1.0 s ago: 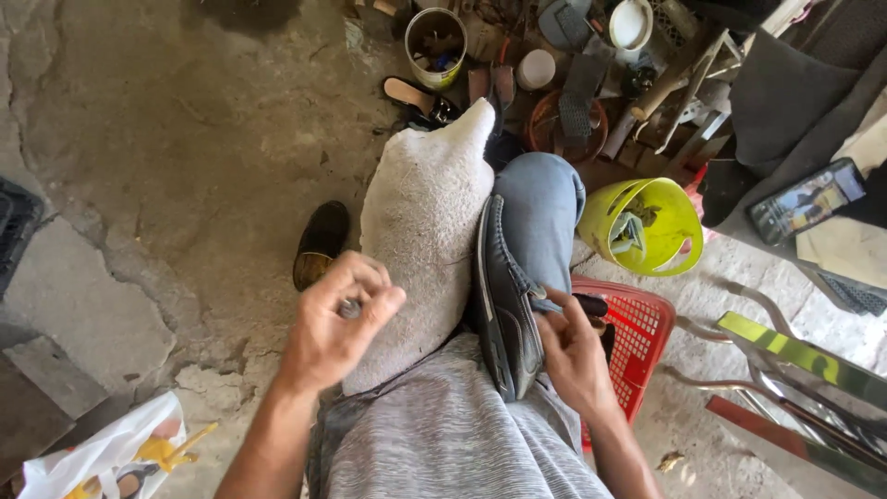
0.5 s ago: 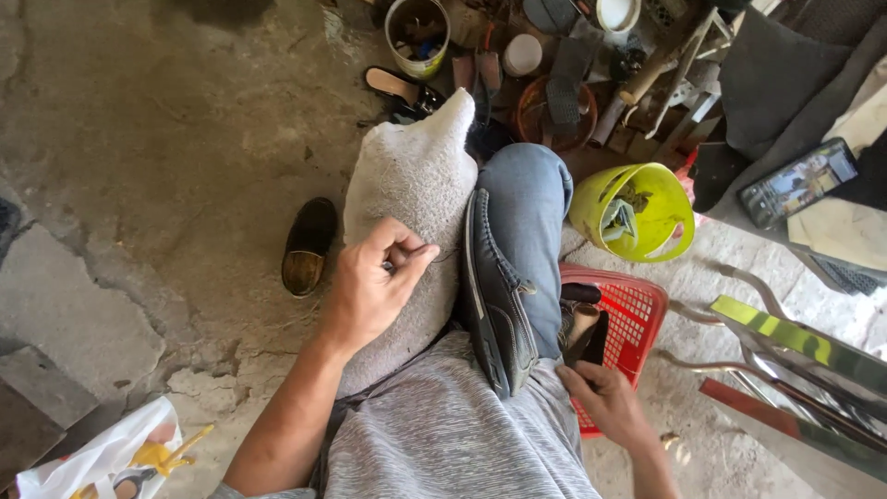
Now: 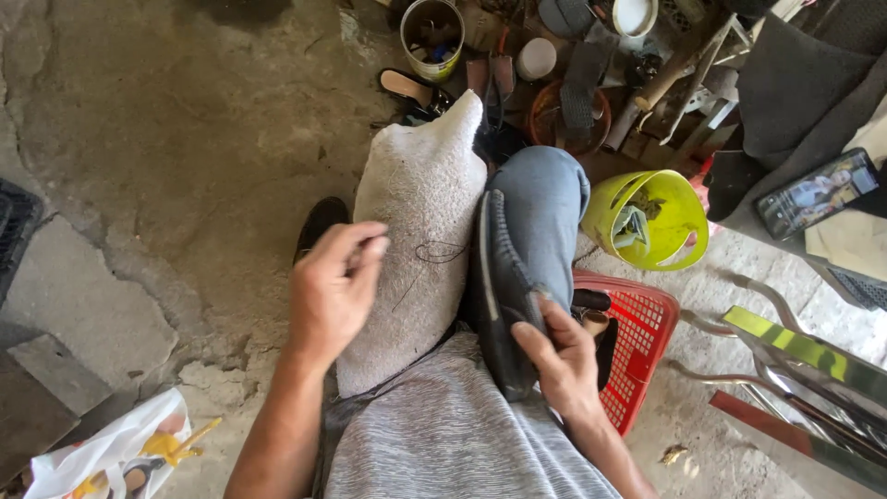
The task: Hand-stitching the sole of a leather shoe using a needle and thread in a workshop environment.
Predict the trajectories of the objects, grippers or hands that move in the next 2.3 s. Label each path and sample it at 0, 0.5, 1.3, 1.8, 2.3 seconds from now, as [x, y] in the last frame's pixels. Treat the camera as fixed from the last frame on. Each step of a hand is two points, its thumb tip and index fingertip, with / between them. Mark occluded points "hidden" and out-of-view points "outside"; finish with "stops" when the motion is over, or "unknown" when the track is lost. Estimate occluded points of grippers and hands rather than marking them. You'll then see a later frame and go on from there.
black leather loafer with pale sole trim: [504, 295] [524, 300] [543, 298] [547, 296] [511, 298]
stitching needle with dark thread: [363, 252] [412, 302] [463, 280] [493, 267] [422, 300]
left hand: [379, 249]/[381, 233] [426, 268]/[434, 254] [361, 263]/[373, 256] [484, 245]/[499, 207] [440, 278]/[454, 263]
right hand: [519, 327]/[514, 307] [563, 319]/[553, 305] [582, 316]/[566, 298] [583, 312]/[565, 294] [531, 322]/[523, 312]

